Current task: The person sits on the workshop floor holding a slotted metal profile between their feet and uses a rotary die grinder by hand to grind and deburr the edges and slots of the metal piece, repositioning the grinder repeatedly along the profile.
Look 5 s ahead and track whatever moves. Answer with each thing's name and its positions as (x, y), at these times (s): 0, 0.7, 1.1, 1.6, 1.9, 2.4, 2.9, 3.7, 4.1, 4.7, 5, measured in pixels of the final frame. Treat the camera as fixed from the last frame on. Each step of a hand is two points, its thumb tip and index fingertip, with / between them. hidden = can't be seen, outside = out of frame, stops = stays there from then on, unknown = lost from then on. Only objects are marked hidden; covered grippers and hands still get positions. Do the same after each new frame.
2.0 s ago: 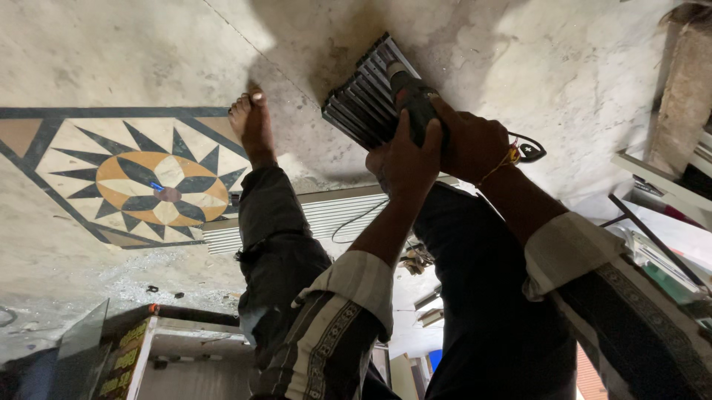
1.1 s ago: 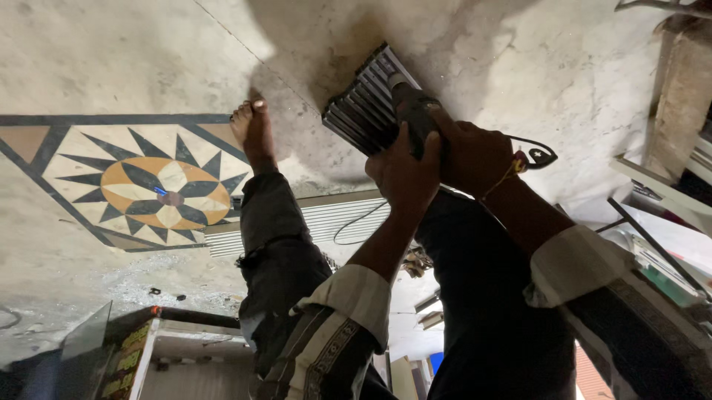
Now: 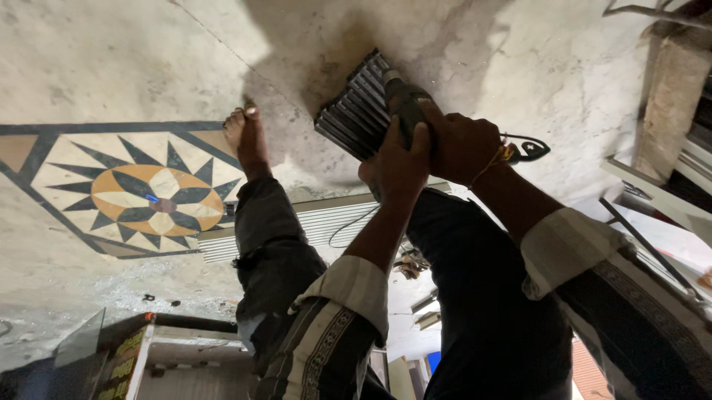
dark green corded power tool: (407, 108) (409, 105) (412, 104) (429, 143) (426, 234) (349, 383) (315, 397) (420, 242) (416, 132) (413, 122) (413, 120)
left hand: (424, 125)/(396, 115) (423, 117)/(395, 111) (421, 115)/(395, 110) (445, 166)/(413, 147) (399, 218)/(406, 208) (321, 317)/(332, 327) (285, 309)/(296, 318) (409, 221)/(397, 197) (425, 158)/(409, 135) (428, 149)/(398, 126) (424, 147)/(395, 128)
right hand: (420, 138)/(426, 97) (418, 141)/(426, 94) (417, 141)/(425, 89) (437, 176)/(444, 126) (431, 285)/(449, 224) outside outside (428, 290)/(451, 238) (411, 172)/(437, 122) (410, 165)/(434, 113) (410, 164)/(434, 111)

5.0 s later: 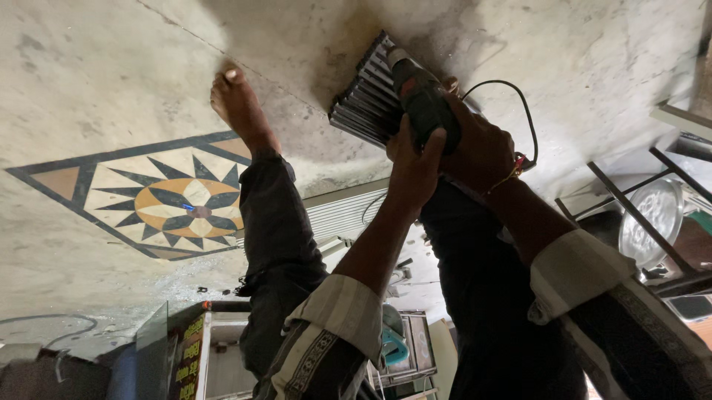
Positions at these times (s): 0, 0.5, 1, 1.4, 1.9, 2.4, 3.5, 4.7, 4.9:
dark green corded power tool: (426, 103) (424, 104) (416, 100) (422, 93) (421, 87) (419, 87) (427, 106) (415, 103) (415, 102)
left hand: (441, 133)/(408, 113) (441, 132)/(416, 105) (438, 130)/(399, 105) (450, 116)/(406, 93) (448, 108)/(405, 90) (444, 112)/(404, 93) (456, 138)/(411, 119) (445, 133)/(400, 112) (445, 135)/(402, 114)
right hand: (427, 152)/(449, 91) (427, 150)/(447, 91) (427, 136)/(434, 83) (436, 125)/(442, 71) (434, 118)/(440, 62) (433, 120)/(439, 67) (445, 146)/(451, 96) (430, 141)/(439, 91) (430, 140)/(438, 91)

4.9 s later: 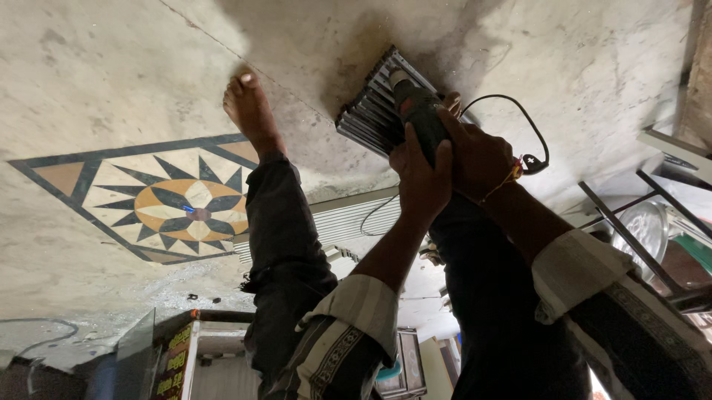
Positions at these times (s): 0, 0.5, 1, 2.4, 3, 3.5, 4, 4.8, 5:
left hand: (449, 147)/(407, 126) (440, 138)/(401, 120) (432, 128)/(398, 114) (436, 151)/(399, 132) (438, 150)/(399, 131) (451, 140)/(406, 120) (439, 151)/(401, 133) (443, 144)/(402, 126) (447, 139)/(404, 123)

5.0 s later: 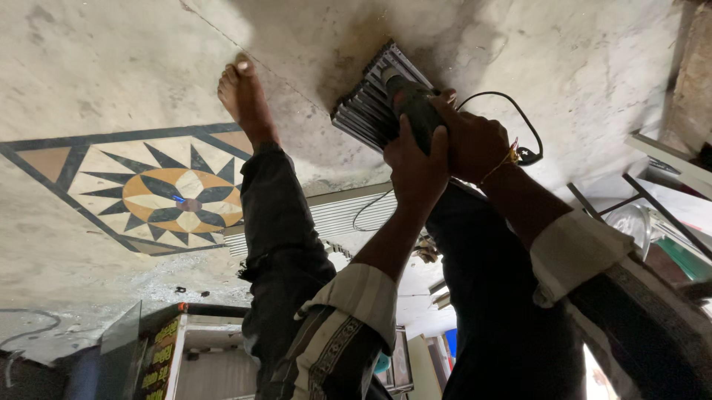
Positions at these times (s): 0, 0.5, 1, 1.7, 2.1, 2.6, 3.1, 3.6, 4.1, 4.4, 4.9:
dark green corded power tool: (417, 111) (413, 116) (414, 112) (410, 128) (409, 121) (408, 120) (407, 120) (403, 116) (400, 113) (401, 114) (404, 131)
left hand: (445, 134)/(402, 117) (439, 144)/(400, 123) (440, 138)/(398, 118) (435, 155)/(398, 136) (434, 147)/(394, 129) (434, 146)/(395, 128) (432, 142)/(393, 124) (427, 136)/(389, 121) (421, 134)/(387, 118) (420, 133)/(387, 119) (427, 156)/(393, 138)
right hand: (434, 140)/(435, 94) (428, 150)/(432, 105) (424, 145)/(433, 98) (425, 163)/(432, 121) (421, 157)/(431, 113) (420, 156)/(429, 111) (420, 150)/(426, 108) (416, 147)/(422, 103) (412, 145)/(419, 102) (414, 143)/(420, 103) (418, 166)/(424, 119)

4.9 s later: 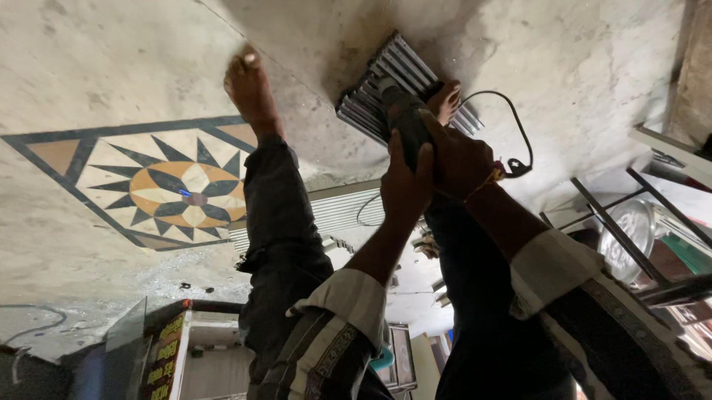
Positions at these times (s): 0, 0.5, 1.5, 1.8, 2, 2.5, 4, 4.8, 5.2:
dark green corded power tool: (407, 122) (402, 118) (402, 120) (392, 118) (390, 117) (390, 114) (396, 136) (396, 133) (401, 129)
left hand: (429, 146)/(396, 129) (422, 142)/(389, 126) (425, 143)/(389, 126) (410, 147)/(380, 130) (407, 143)/(379, 127) (405, 138)/(378, 123) (414, 160)/(385, 142) (413, 159)/(384, 142) (423, 151)/(390, 136)
right hand: (421, 157)/(427, 110) (412, 154)/(419, 108) (414, 155)/(421, 110) (403, 154)/(411, 112) (400, 153)/(410, 109) (398, 147)/(407, 104) (406, 167)/(413, 125) (405, 166)/(412, 123) (414, 160)/(418, 116)

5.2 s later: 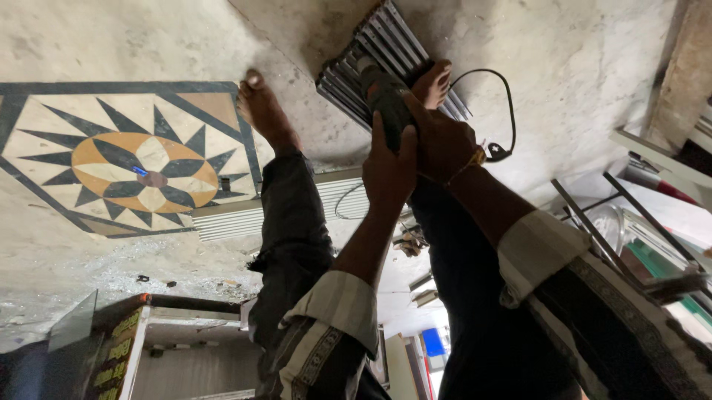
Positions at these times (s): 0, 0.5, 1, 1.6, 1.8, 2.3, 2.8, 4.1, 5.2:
left hand: (412, 129)/(376, 112) (412, 128)/(375, 111) (410, 128)/(374, 112) (413, 127)/(377, 111) (409, 126)/(374, 112) (402, 117)/(370, 106) (400, 117)/(368, 106) (399, 134)/(362, 114) (399, 121)/(363, 106)
right hand: (402, 140)/(408, 89) (401, 142)/(409, 90) (399, 142)/(410, 89) (402, 140)/(410, 89) (398, 141)/(407, 88) (393, 130)/(399, 80) (392, 132)/(397, 80) (390, 147)/(397, 102) (386, 139)/(394, 94)

